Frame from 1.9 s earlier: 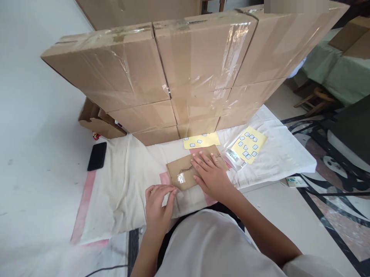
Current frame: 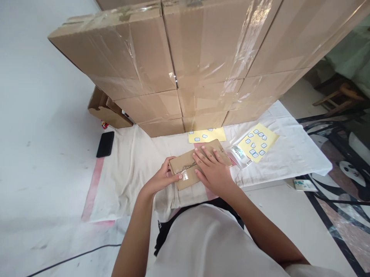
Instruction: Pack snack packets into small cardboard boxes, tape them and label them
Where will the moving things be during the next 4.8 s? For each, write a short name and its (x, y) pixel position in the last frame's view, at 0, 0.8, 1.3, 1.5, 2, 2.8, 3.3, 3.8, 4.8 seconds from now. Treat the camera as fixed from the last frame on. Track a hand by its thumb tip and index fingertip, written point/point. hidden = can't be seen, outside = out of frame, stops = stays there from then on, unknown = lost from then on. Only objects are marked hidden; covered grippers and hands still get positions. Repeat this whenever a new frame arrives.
small cardboard box with black print: (195, 164) (196, 165) (197, 167) (198, 166) (198, 166) (202, 179) (199, 179) (199, 178) (198, 181)
small blue-edged white label: hidden hidden hidden hidden (251, 140) (247, 175) (244, 181) (246, 180) (237, 185)
left hand: (184, 175)/(179, 161) (179, 167)/(175, 161) (181, 167)/(177, 161) (181, 166)/(177, 161) (180, 166)/(177, 161) (173, 170)/(173, 160) (170, 169)/(169, 159) (167, 169)/(166, 159) (165, 169)/(166, 160)
right hand: (196, 168)/(192, 155) (195, 169)/(192, 155) (252, 141)/(251, 137) (251, 143)/(249, 139) (252, 141)/(249, 141) (230, 176)/(231, 174) (223, 184)/(225, 180) (222, 183)/(225, 181) (220, 185)/(210, 163)

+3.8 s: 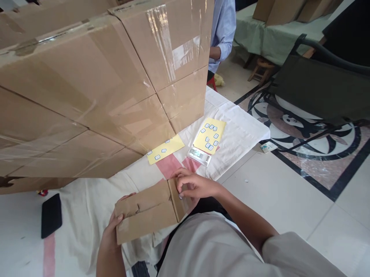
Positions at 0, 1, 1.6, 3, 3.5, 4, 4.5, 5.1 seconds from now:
small cardboard box with black print: (150, 211) (152, 212) (153, 213) (258, 146) (230, 111) (213, 89) stops
red snack packet: (43, 192) (43, 192) (43, 192) (43, 192) (43, 192) (43, 192) (22, 183) (44, 176)
small blue-edged white label: (182, 196) (183, 198) hidden hidden hidden (210, 92) stops
left hand: (125, 212)/(126, 197) (123, 212)/(127, 198) (126, 212)/(129, 196) (155, 191)/(156, 184) (115, 200)/(116, 195) (78, 254)/(88, 246) (33, 187)/(22, 188) (56, 180)/(38, 177)
right hand: (180, 199)/(182, 195) (180, 201)/(168, 180) (184, 204)/(171, 181) (263, 174)/(291, 148) unknown

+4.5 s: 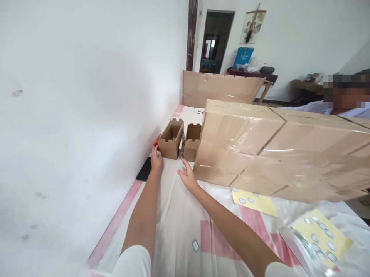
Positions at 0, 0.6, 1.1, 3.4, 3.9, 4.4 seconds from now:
small plain cardboard box: (171, 139) (171, 139) (172, 136) hidden (255, 240) (255, 240)
red snack packet: (157, 142) (158, 144) (160, 141) (200, 191) (262, 224) (276, 251)
left hand: (162, 150)/(157, 145) (161, 152)/(158, 143) (157, 145)/(159, 143) (177, 185)/(184, 182) (245, 215)/(235, 205) (243, 244)/(242, 232)
right hand: (177, 171)/(180, 160) (172, 163)/(179, 154) (172, 161)/(178, 152) unknown

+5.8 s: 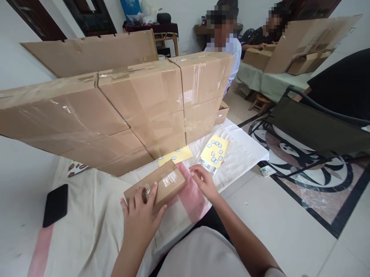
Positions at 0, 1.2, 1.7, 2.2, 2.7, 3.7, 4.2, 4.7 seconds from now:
left hand: (161, 203)/(154, 185) (212, 176)/(203, 162) (212, 177)/(205, 163) stops
right hand: (193, 173)/(190, 169) (210, 165)/(210, 169) (216, 167)/(219, 172) (220, 170)/(225, 176) (220, 171)/(225, 177) (218, 172)/(227, 179) (217, 172)/(224, 178) (217, 173)/(224, 177)

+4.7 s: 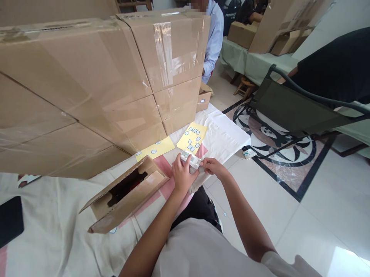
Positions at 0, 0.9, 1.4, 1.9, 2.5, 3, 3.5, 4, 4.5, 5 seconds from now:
small plain cardboard box: (126, 194) (126, 194) (126, 194) (119, 194) (127, 187) (127, 187) (125, 187) (131, 185) stops
wide yellow sheet with many labels: (193, 138) (193, 138) (193, 138) (193, 138) (193, 138) (193, 138) (193, 138) (185, 137) stops
strip of clear tape: (201, 164) (188, 186) (146, 200) (100, 213) (114, 199) (113, 195) (113, 197) (116, 195) stops
left hand: (196, 168)/(190, 155) (190, 187)/(189, 181) (129, 223)/(135, 223) (88, 213)/(98, 213) (108, 197)/(110, 194) (108, 192)/(95, 183) (110, 191)/(96, 186) (108, 189)/(98, 184) stops
right hand: (199, 163)/(207, 166) (194, 197)/(196, 194) (160, 185)/(160, 172) (133, 187)/(127, 174) (134, 185)/(126, 174) (134, 186)/(127, 174) (133, 188)/(126, 177) (182, 140)/(178, 138) (178, 144)/(179, 142) (178, 142)/(180, 142)

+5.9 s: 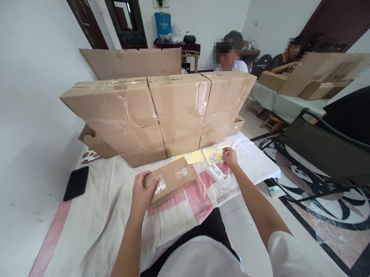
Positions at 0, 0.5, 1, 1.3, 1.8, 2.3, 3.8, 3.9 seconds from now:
small blue-edged white label: hidden hidden hidden hidden (219, 148) (223, 148) (207, 162) (202, 168)
right hand: (224, 152)/(222, 151) (216, 149)/(222, 148) (216, 150)/(219, 149) (217, 151)/(216, 148) (221, 150)/(216, 147) (223, 148)/(221, 147) (207, 164)/(205, 162) (203, 170)/(200, 168)

